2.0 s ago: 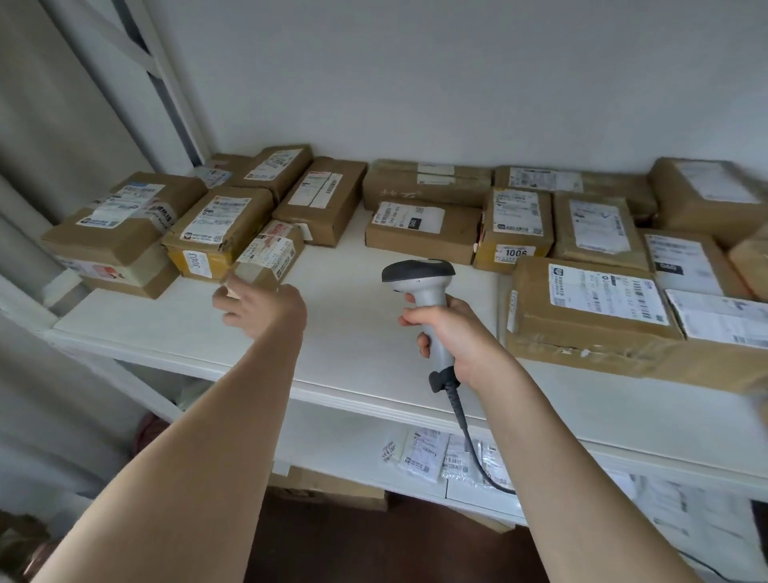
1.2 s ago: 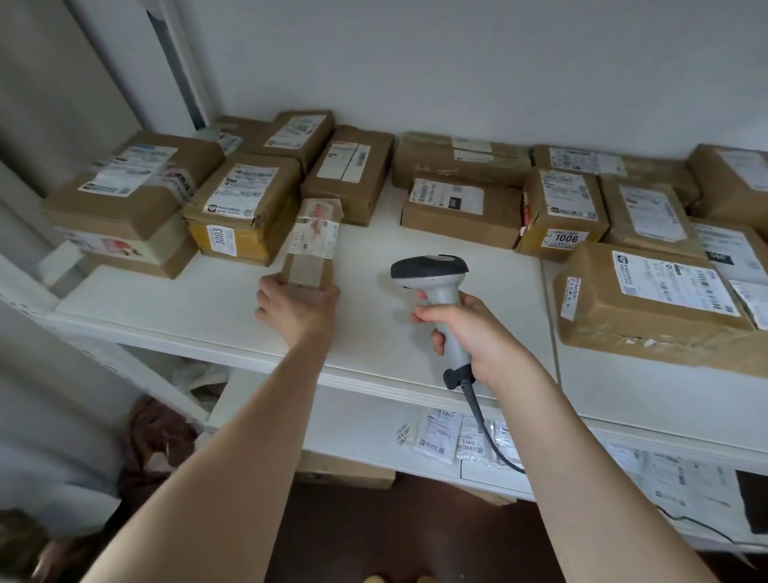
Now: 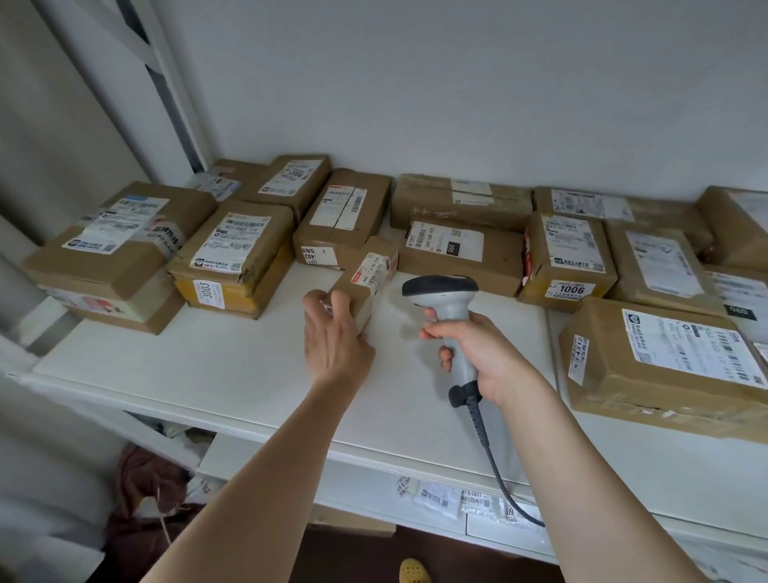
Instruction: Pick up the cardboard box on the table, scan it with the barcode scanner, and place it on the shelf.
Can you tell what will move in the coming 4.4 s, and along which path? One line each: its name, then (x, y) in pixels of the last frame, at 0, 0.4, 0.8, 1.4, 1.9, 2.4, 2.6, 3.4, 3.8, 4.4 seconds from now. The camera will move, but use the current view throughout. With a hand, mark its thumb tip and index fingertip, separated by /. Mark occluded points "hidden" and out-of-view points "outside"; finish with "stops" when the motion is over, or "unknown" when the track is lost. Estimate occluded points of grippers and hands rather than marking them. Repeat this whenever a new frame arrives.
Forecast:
grey barcode scanner: (452, 322) (460, 320) (466, 319) (592, 372) outside hidden hidden hidden hidden hidden
narrow cardboard box: (366, 278) (379, 258) (388, 238) (397, 252) hidden hidden hidden hidden hidden hidden
left hand: (356, 338)/(342, 305) (389, 307)/(361, 279) (382, 304)/(381, 272) (442, 328)/(467, 333) outside unknown
right hand: (424, 327)/(422, 314) (433, 323)/(430, 312) (440, 321)/(436, 311) (549, 362)/(549, 344) outside unknown

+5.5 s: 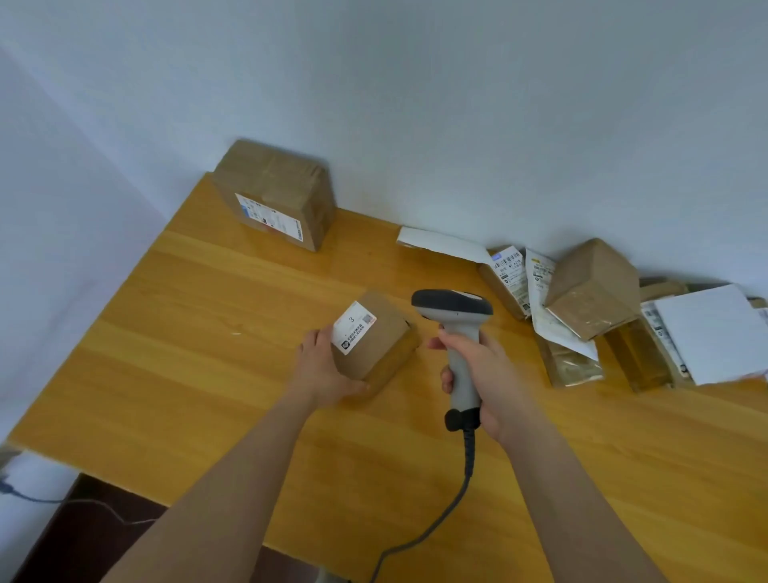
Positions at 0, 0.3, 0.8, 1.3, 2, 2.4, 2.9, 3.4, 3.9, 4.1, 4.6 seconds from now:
grey barcode scanner: (460, 344) (449, 354) (454, 365) (443, 362) (456, 344) (480, 350) (502, 347) (492, 354) (499, 353) (506, 353) (526, 359)
cardboard box with yellow tape: (372, 341) (349, 351) (367, 354) (353, 345) (366, 324) (367, 323) (368, 324) (367, 323) (365, 321) (366, 320) (384, 331)
left hand: (370, 384)/(328, 323) (359, 378)/(311, 350) (370, 401)/(330, 342) (361, 372)/(312, 357) (351, 351)/(326, 320) (352, 352)/(324, 322) (352, 352)/(324, 322) (343, 344)/(317, 333) (329, 339)/(318, 333) (330, 339)/(318, 331) (345, 350)/(337, 347)
right hand: (436, 329)/(438, 320) (426, 342)/(428, 334) (429, 353)/(432, 345) (431, 342)/(420, 351) (443, 326)/(426, 339) (467, 329)/(446, 343) (490, 324)/(467, 343) (477, 331)/(457, 351) (488, 334)/(459, 348) (495, 334)/(462, 346) (511, 341)/(476, 344)

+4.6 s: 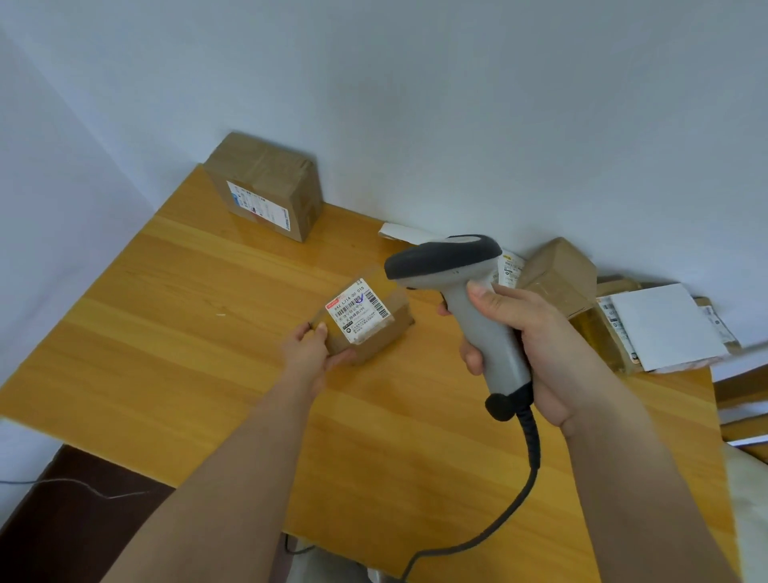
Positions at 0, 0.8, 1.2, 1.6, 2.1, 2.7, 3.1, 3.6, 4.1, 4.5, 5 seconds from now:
grey barcode scanner: (474, 308) (191, 575) hidden hidden hidden hidden hidden hidden hidden hidden hidden
cardboard box with yellow tape: (364, 317) (144, 560) hidden hidden hidden hidden hidden hidden hidden hidden hidden
left hand: (325, 328)/(318, 327) outside unknown
right hand: (459, 287)/(435, 300) outside/(156, 578) unknown

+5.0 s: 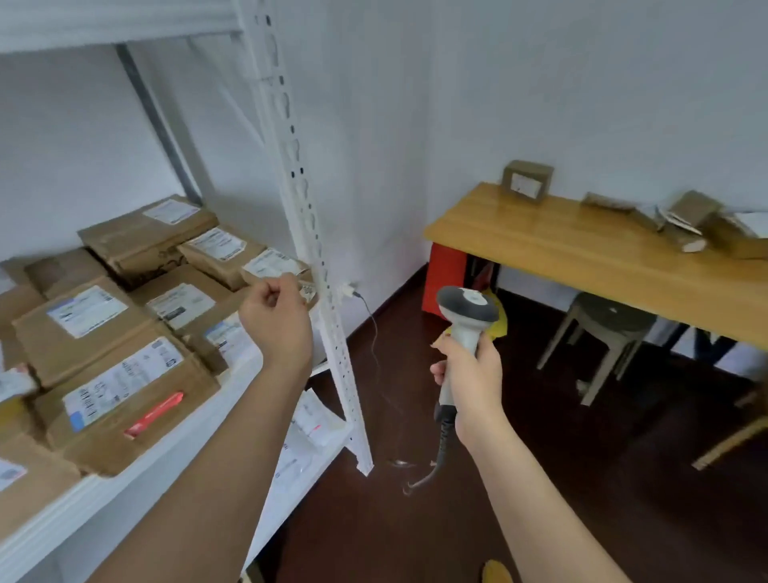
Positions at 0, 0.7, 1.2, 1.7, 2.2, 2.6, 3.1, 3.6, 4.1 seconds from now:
grey barcode scanner: (463, 338) outside outside outside outside outside (742, 211) (713, 219) (733, 191)
flat cardboard box with large label: (738, 238) (738, 238) (738, 238) (738, 238) (738, 238) (702, 229) (669, 231) stops
plain white envelope: (754, 224) (754, 224) (754, 224) (754, 224) outside (740, 230) (651, 213) (609, 219) (609, 219)
small brown cardboard box: (694, 208) (694, 208) (694, 208) (694, 208) (694, 208) (714, 195) (720, 192) stops
small crumpled brown parcel: (685, 238) (685, 238) (685, 238) (685, 238) (685, 238) (685, 238) (622, 237) (622, 229) (622, 229)
white mailer with printed label: hidden (675, 218) (675, 218) (675, 218) (675, 218) (667, 209) (681, 199) stops
left hand: (289, 284)/(296, 298) (621, 197)/(629, 203) (704, 176)/(706, 183) (757, 215)/(747, 213) (751, 242)/(757, 224) (718, 248)/(723, 231) (631, 230)/(628, 226) (629, 241)/(626, 230) (662, 249)/(671, 240)
right hand: (439, 342)/(444, 331) outside/(748, 236) outside outside outside outside (727, 210)/(729, 208) (703, 213)/(702, 216) (725, 184)/(720, 189)

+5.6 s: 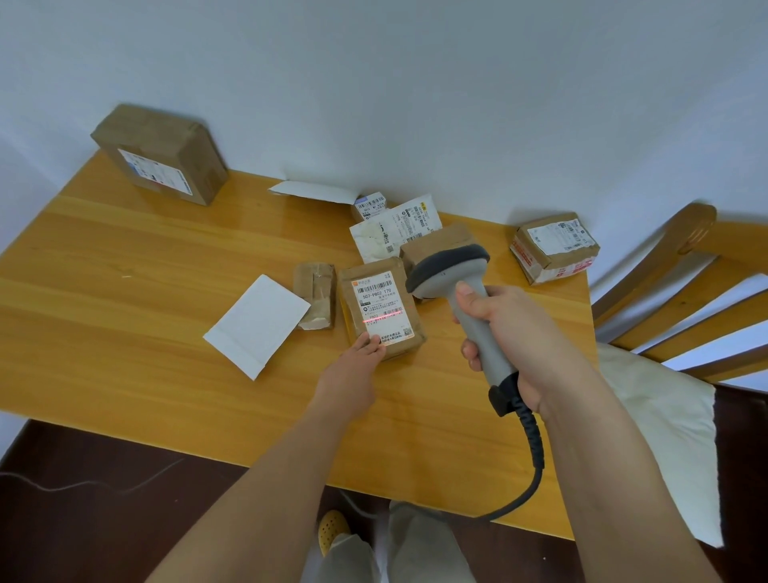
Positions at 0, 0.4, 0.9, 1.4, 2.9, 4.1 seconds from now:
grey barcode scanner: (470, 313) (480, 310) (492, 322) (510, 329) hidden hidden
left hand: (365, 374)/(386, 332) (367, 372)/(387, 333) (381, 344)/(363, 347) (381, 347)/(369, 346) unknown
right hand: (448, 283)/(447, 302) (459, 280)/(458, 301) (467, 293)/(461, 314) (486, 295)/(474, 313) unknown

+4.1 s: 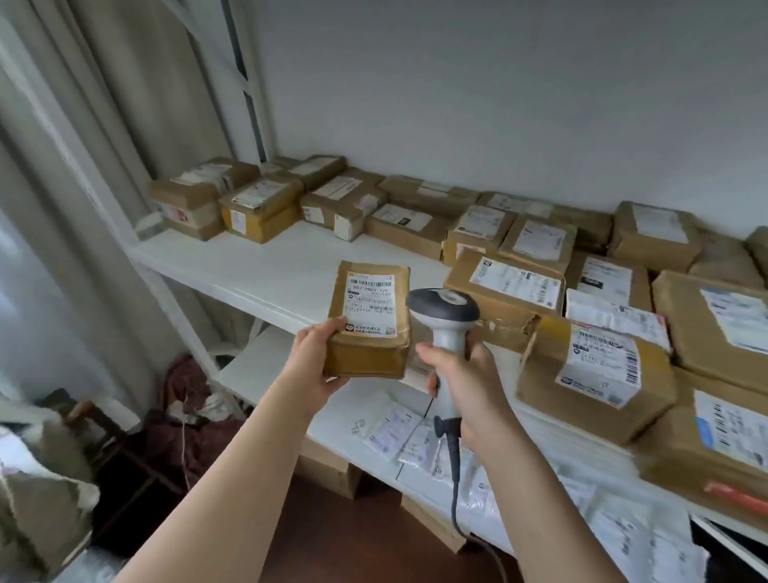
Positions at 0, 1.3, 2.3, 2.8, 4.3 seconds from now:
grey barcode scanner: (448, 346) (474, 305) hidden hidden hidden
flat cardboard box with large label: (368, 319) (416, 263) hidden hidden hidden
left hand: (349, 321)/(339, 328) (392, 283)/(370, 273) outside unknown
right hand: (419, 347)/(430, 341) (450, 295)/(462, 291) unknown

